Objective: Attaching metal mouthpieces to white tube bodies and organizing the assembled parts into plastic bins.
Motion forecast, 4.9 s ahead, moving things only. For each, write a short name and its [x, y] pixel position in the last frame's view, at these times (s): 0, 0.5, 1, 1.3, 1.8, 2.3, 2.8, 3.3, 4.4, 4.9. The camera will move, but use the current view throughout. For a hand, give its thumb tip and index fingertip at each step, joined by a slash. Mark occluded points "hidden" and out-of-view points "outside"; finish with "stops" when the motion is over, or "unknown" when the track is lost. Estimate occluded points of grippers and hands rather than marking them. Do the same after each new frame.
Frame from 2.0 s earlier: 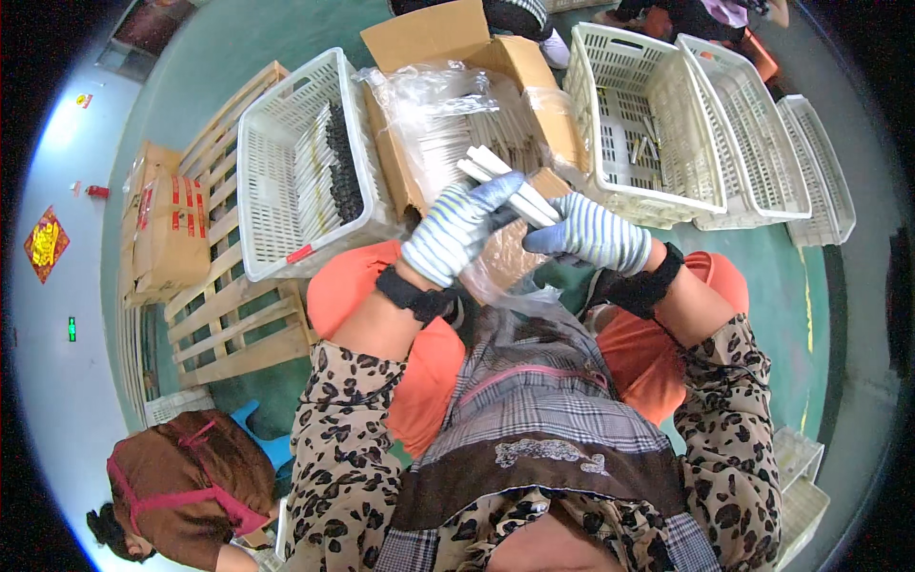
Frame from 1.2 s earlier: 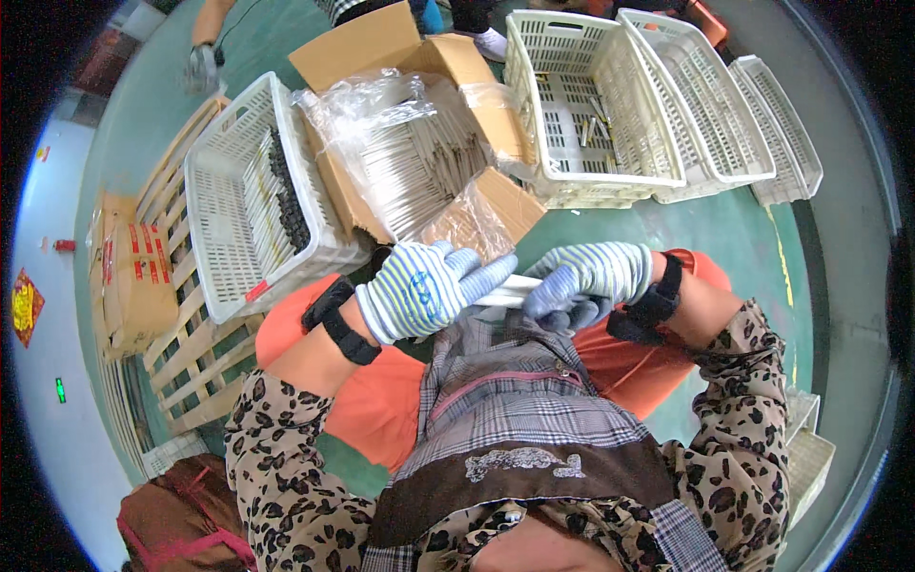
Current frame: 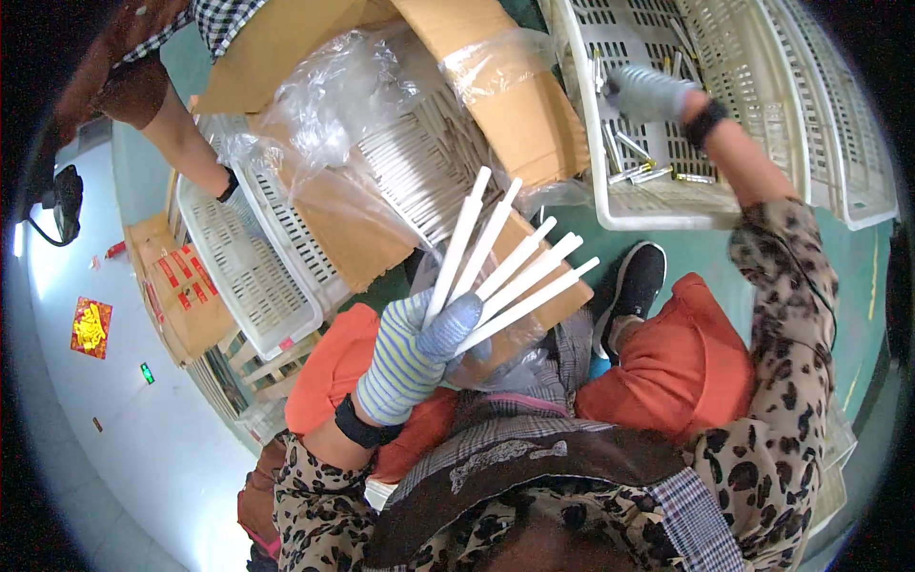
bunch of white tubes: [497, 269] [493, 299] [511, 300] [517, 305] [517, 306] [502, 291] [521, 307] [507, 287] [502, 297] [502, 305]
silver and gold mouthpiece: hidden [606, 293] [614, 296] [618, 304] [626, 306] [608, 321] [597, 338] [620, 294] [625, 316] [618, 331]
silver and gold mouthpiece: hidden hidden hidden hidden hidden hidden hidden hidden [631, 268] [608, 295]
left hand: [467, 294]/[475, 329] [470, 322]/[470, 341] [493, 324]/[480, 339] [494, 329]/[484, 334] [496, 330]/[484, 338] [493, 323]/[485, 320] [504, 336]/[498, 331] [491, 342]/[483, 309] stops
right hand: [607, 97]/[609, 96] [628, 301]/[614, 279] [635, 305]/[622, 285] [639, 312]/[627, 297] [643, 315]/[632, 299] [627, 331]/[619, 316] [610, 354]/[614, 339] [662, 126]/[660, 124] [662, 249]/[658, 228] [635, 296]/[618, 269]

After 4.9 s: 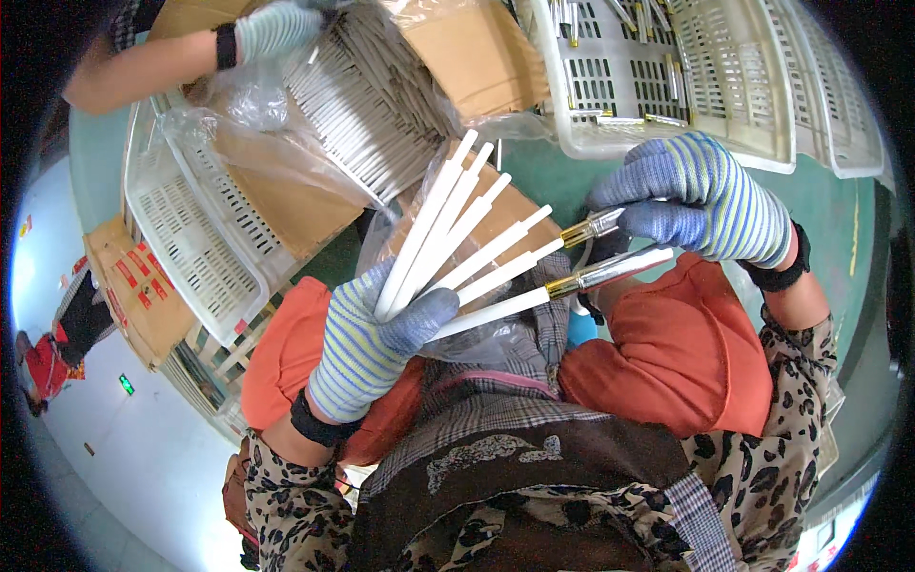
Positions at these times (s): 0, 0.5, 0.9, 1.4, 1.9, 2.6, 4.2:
bunch of white tubes: [465, 250] [465, 255] [461, 260] [481, 267] [510, 258] [421, 229] [443, 269]
silver and gold mouthpiece: [609, 272] [609, 278] [593, 298] [587, 311] [649, 316] [613, 235] [630, 366]
silver and gold mouthpiece: [595, 226] [592, 240] [594, 268] [568, 281] [645, 275] [591, 191] [623, 331]
left hand: [451, 303]/[443, 267] [451, 301]/[438, 277] [453, 307]/[434, 277] [469, 306]/[446, 286] [469, 290]/[471, 271] [427, 265]/[422, 245] [429, 311]/[415, 285]
right hand: [628, 225]/[604, 193] [628, 227]/[605, 214] [612, 280]/[598, 260] [589, 300]/[605, 273] [608, 64]/[596, 49] [645, 6]/[639, 1] [586, 253]/[564, 226]

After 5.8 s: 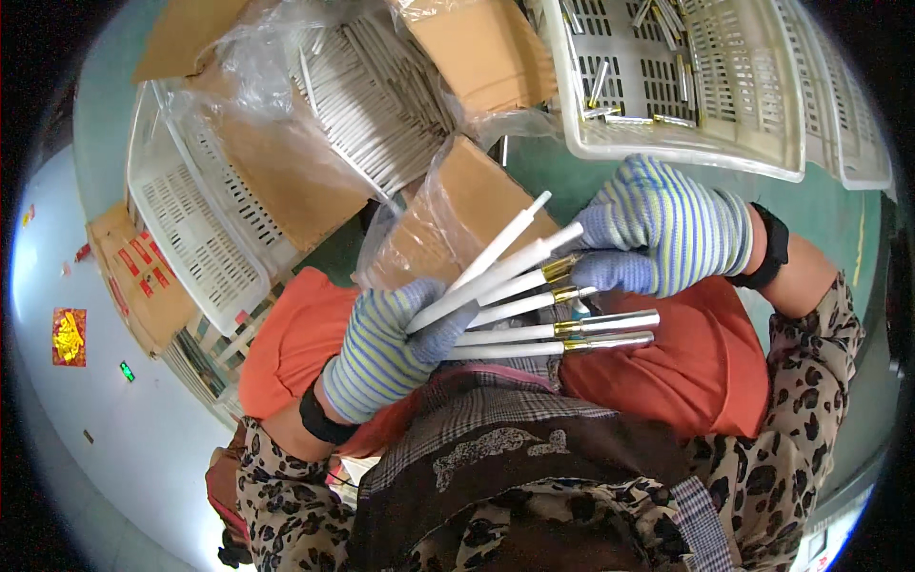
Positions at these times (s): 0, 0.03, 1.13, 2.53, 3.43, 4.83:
bunch of white tubes: [493, 293] [493, 293] [415, 271] [499, 339] [497, 339] [513, 360]
silver and gold mouthpiece: [608, 342] [609, 341] [586, 340] [612, 440] [617, 431] [621, 434]
silver and gold mouthpiece: [608, 323] [609, 322] [579, 300] [619, 422] [614, 409] [619, 412]
silver and gold mouthpiece: [575, 293] [575, 295] [577, 265] [627, 389] [617, 381] [623, 390]
silver and gold mouthpiece: [562, 267] [560, 268] [500, 152] [622, 310] [600, 302] [607, 319]
silver and gold mouthpiece: hidden hidden [613, 20] [605, 244] [581, 257] hidden
silver and gold mouthpiece: hidden hidden hidden hidden [642, 58] [581, 254]
left hand: [470, 312]/[451, 307] [468, 315]/[450, 309] [392, 268]/[397, 273] [471, 340]/[467, 334] [474, 336]/[471, 351] [488, 345]/[487, 356]
right hand: [590, 284]/[607, 257] [584, 287]/[603, 259] [638, 38]/[617, 31] [627, 194]/[615, 182] [667, 74]/[632, 51] [602, 263]/[583, 238]

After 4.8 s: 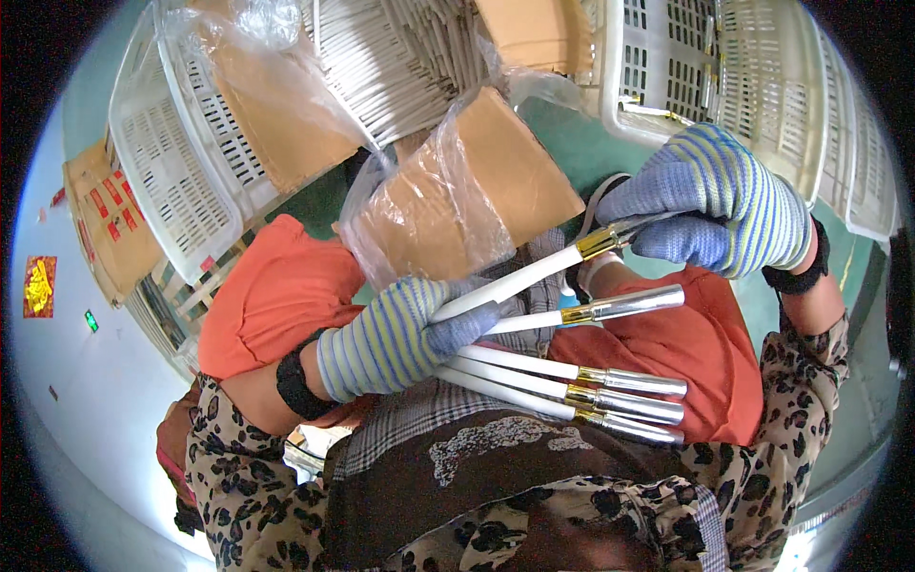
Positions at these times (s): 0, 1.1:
bunch of white tubes: [518, 336] [530, 189]
left hand: [495, 317]/[485, 328] [555, 287]/[553, 226]

